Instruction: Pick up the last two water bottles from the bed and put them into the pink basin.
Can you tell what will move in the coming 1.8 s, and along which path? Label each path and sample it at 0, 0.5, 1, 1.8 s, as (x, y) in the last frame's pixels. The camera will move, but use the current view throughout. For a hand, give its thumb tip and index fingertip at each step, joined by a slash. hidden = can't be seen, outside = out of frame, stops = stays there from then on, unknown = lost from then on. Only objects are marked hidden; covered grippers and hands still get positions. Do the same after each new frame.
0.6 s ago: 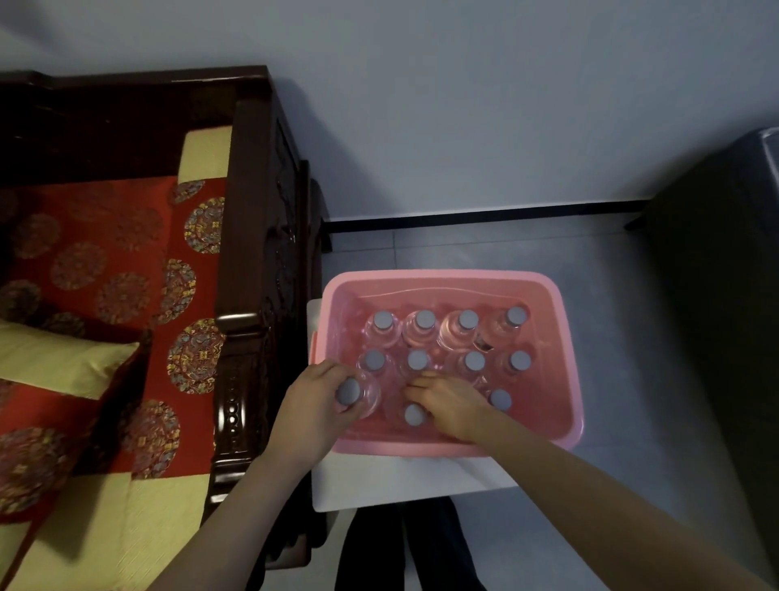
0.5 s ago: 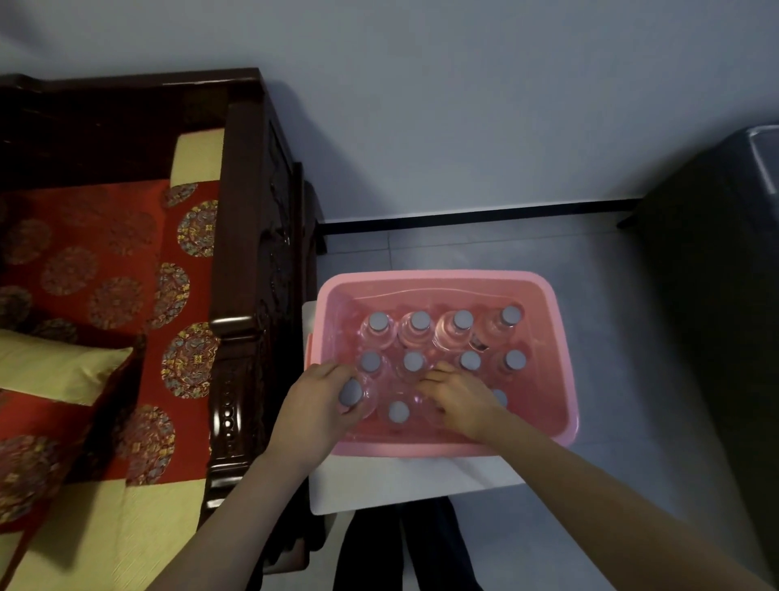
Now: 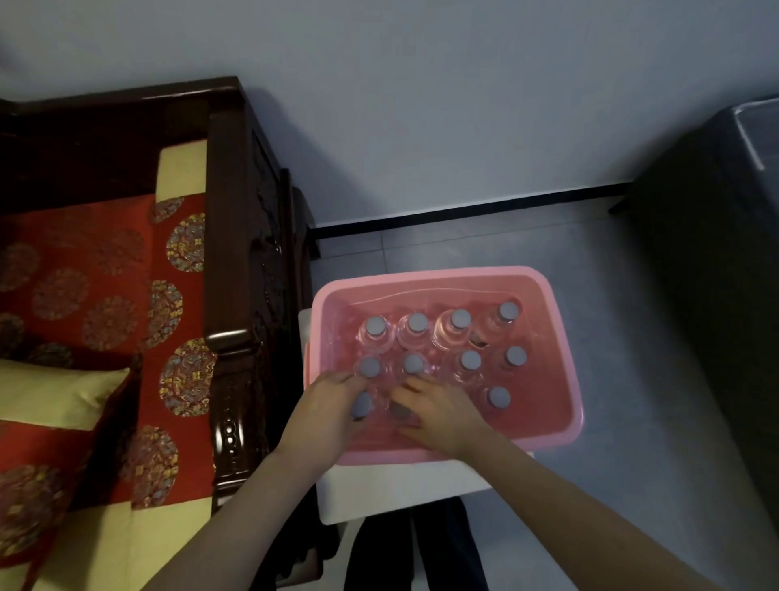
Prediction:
left hand: (372, 414)/(366, 401) (356, 415)/(358, 402) (353, 432)/(353, 426) (355, 417)/(365, 416)
right hand: (407, 433)/(393, 399) (400, 415)/(401, 398) (406, 412)/(409, 402) (424, 417)/(415, 403)

